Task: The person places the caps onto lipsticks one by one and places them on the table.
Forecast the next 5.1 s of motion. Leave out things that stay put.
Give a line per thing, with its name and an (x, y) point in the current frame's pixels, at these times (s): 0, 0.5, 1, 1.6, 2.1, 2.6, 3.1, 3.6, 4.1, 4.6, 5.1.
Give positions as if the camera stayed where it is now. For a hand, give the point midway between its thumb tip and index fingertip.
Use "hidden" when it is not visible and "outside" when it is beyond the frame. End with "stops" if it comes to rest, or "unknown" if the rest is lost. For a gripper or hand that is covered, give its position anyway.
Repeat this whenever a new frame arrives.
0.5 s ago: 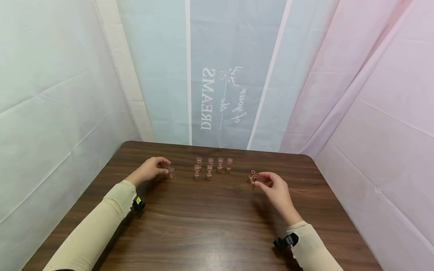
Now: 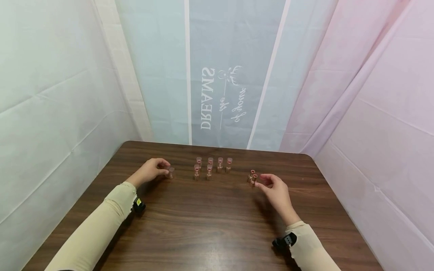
rose-gold lipstick tube: (254, 181) (254, 181) (254, 180) (255, 179) (255, 167) (228, 166) (212, 172) stops
clear plastic lipstick cap: (167, 170) (163, 168) (167, 164) (176, 163) (182, 162) (192, 164) (202, 160) (207, 162) (209, 164) stops
left hand: (170, 170) (165, 167) (171, 162) (179, 161) (184, 160) (196, 163) (206, 157) (212, 160) (213, 164) (214, 165) (215, 167)
right hand: (262, 182) (260, 182) (257, 185) (259, 185) (257, 173) (230, 172) (214, 179) (210, 178) stops

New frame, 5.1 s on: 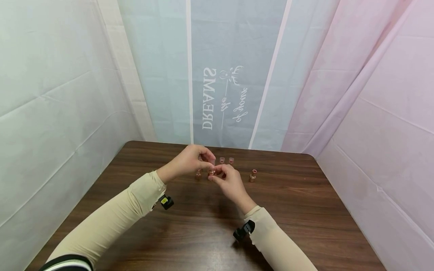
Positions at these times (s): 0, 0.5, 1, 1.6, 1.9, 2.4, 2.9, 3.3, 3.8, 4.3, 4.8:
rose-gold lipstick tube: (212, 171) (216, 164) (222, 165) (222, 173) stops
clear plastic lipstick cap: (213, 164) (216, 158) (223, 160) (222, 168) stops
left hand: (217, 166) (214, 161) (198, 166) (188, 171) (189, 172) (189, 172) (180, 169) (176, 167) (176, 169) (176, 171) (176, 165)
right hand: (213, 176) (216, 171) (224, 170) (224, 177) (224, 177) (223, 178) (233, 173) (248, 171) (258, 173) (261, 172) (257, 177)

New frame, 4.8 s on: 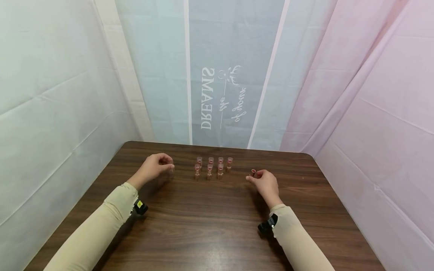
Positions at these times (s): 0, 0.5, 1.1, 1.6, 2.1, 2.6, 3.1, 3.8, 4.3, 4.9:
rose-gold lipstick tube: (252, 175) (252, 175) (253, 172) (251, 158) (228, 160) (217, 172) (214, 173) stops
clear plastic lipstick cap: (171, 169) (176, 164) (180, 164) (183, 169) (190, 174) (198, 166) (210, 161) (212, 165) stops
left hand: (174, 165) (179, 162) (183, 163) (186, 168) (194, 174) (201, 165) (214, 159) (217, 163) (218, 166) (219, 167)
right hand: (256, 177) (253, 182) (256, 178) (251, 164) (230, 168) (219, 179) (216, 180) stops

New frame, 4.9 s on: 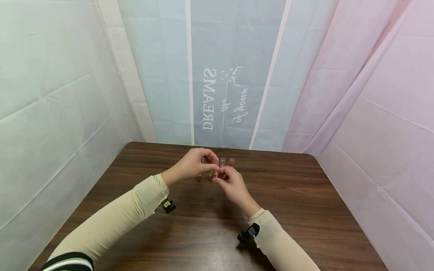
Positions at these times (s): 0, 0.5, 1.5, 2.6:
rose-gold lipstick tube: (215, 173) (217, 174) (232, 168) (231, 173)
clear plastic lipstick cap: (216, 167) (218, 170) (233, 162) (232, 168)
left hand: (221, 168) (221, 169) (207, 173) (203, 177)
right hand: (217, 178) (219, 178) (235, 173) (233, 178)

